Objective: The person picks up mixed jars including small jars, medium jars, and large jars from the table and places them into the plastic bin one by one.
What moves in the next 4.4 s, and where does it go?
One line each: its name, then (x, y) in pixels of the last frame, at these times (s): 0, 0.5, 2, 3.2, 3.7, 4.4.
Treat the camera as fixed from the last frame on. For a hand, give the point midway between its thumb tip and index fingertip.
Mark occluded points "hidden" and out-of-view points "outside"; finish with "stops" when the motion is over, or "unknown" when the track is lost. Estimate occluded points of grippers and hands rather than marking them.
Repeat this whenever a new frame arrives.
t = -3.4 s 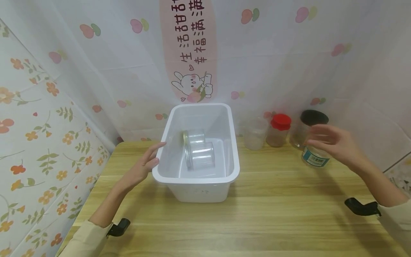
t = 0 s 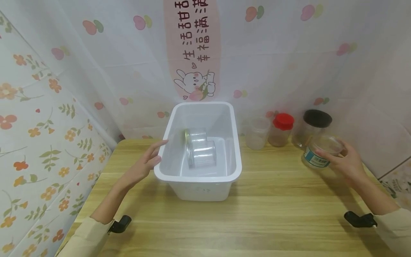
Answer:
clear jar with teal label: (322, 152) (321, 152) (305, 150) (297, 149) (291, 147) (282, 144)
right hand: (330, 145) (326, 145) (310, 145) (302, 143) (296, 142) (286, 139)

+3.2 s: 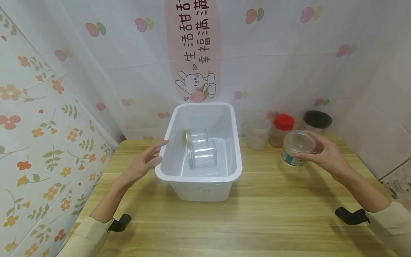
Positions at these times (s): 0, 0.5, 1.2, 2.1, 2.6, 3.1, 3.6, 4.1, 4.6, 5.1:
clear jar with teal label: (297, 149) (292, 147) (282, 145) (274, 140) (268, 136) (265, 132) (259, 127) (254, 123) (251, 121) (246, 117)
right hand: (302, 144) (297, 143) (286, 140) (278, 136) (271, 133) (267, 127) (261, 121) (256, 118) (251, 117) (245, 113)

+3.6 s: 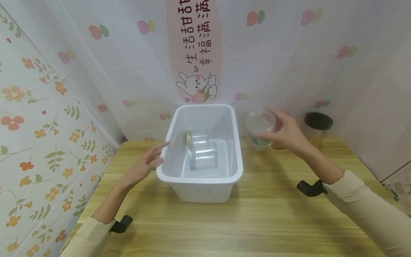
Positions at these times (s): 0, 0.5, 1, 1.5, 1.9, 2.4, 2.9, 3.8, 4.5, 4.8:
clear jar with teal label: (260, 128) (255, 125) (251, 123) (247, 119) (244, 117) (237, 115) (229, 116) (213, 130) (209, 151) (194, 170)
right hand: (262, 122) (257, 119) (252, 118) (245, 115) (240, 112) (235, 110) (225, 112) (209, 127) (201, 146) (204, 143)

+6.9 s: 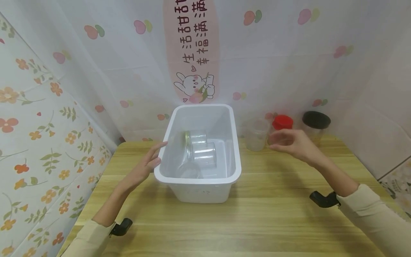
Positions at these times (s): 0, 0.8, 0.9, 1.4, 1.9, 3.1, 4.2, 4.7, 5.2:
right hand: (274, 144) (275, 143) (275, 142) (271, 136) (265, 133) (263, 128) (261, 129) (262, 132) (263, 133)

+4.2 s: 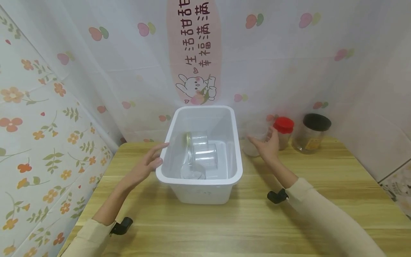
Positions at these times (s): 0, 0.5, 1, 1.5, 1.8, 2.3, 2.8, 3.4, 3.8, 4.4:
frosted translucent plastic jar: (255, 140) (256, 142) (257, 143) (259, 141) (259, 141) (260, 139) (257, 136) (256, 131) (255, 127) (249, 119)
right hand: (262, 131) (263, 134) (264, 134) (265, 134) (265, 133) (266, 132) (263, 128) (260, 124) (259, 119) (252, 113)

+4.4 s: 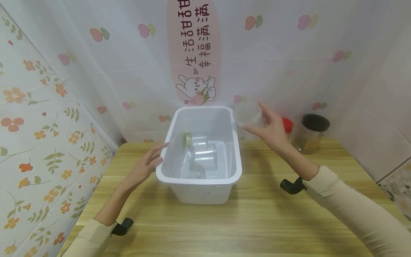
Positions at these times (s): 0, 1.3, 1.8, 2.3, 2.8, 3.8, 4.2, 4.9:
frosted translucent plastic jar: (249, 119) (238, 107) (234, 103) (227, 101) (216, 106) (205, 118) (213, 142) (213, 142)
right hand: (251, 114) (243, 102) (238, 98) (230, 98) (217, 102) (203, 113) (208, 107) (233, 111)

